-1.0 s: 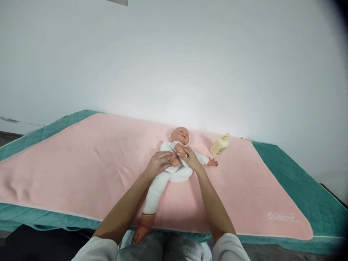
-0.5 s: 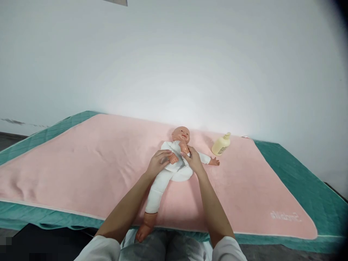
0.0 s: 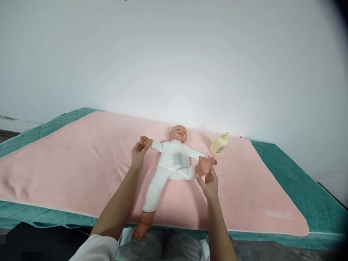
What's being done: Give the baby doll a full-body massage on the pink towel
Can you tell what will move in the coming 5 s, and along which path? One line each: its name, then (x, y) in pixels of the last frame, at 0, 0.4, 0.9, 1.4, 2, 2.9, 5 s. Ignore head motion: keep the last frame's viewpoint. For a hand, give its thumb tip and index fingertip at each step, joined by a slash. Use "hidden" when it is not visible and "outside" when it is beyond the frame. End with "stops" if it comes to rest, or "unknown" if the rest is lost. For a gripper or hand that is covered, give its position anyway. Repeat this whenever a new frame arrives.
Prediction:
left hand: (150, 144)/(148, 142) (142, 146)/(141, 146) (142, 145)/(140, 146) (148, 143)/(146, 138) (171, 165)/(172, 149) (166, 157)/(168, 147) (165, 156)/(163, 141)
right hand: (196, 175)/(203, 163) (197, 207)/(199, 203) (192, 221)/(185, 211) (211, 193)/(206, 173) (188, 146)/(183, 150) (185, 154)/(187, 145) (190, 156)/(189, 149)

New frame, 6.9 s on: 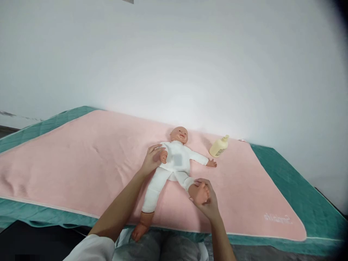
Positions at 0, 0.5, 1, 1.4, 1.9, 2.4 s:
left hand: (165, 158)/(165, 149) (147, 148)/(145, 146) unknown
right hand: (191, 198)/(196, 183) (185, 221)/(182, 212) (183, 222)/(180, 214) (191, 203)/(190, 187) (186, 152)/(181, 149) (181, 150)/(181, 158)

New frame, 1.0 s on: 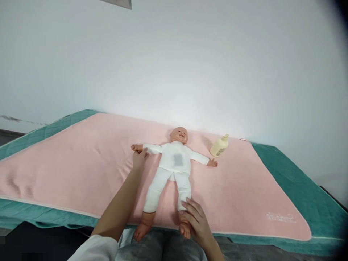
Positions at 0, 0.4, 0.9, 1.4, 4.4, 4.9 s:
right hand: (183, 221)/(180, 213) (191, 202)/(189, 186) (185, 152)/(180, 149) (181, 150)/(180, 158) unknown

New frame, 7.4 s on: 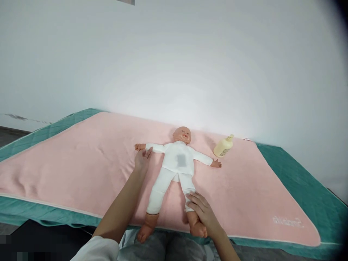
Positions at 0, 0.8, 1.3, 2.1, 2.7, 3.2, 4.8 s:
left hand: (146, 151)/(143, 150) (147, 145)/(146, 137) (167, 158)/(168, 146) (173, 167)/(178, 157) (167, 156)/(170, 146) (141, 146)/(142, 142) (159, 150)/(150, 137)

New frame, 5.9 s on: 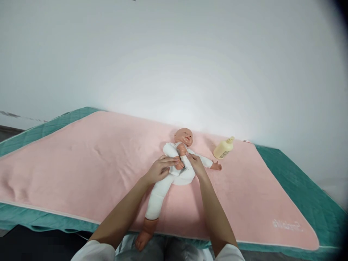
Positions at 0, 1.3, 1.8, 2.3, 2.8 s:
left hand: (168, 169)/(180, 164) (152, 150)/(147, 136) (139, 148)/(138, 143) (138, 149)/(134, 145) (133, 146)/(129, 144)
right hand: (186, 153)/(183, 158) (199, 185)/(203, 171) (201, 217)/(196, 204) (191, 220)/(185, 214) (191, 224)/(184, 214)

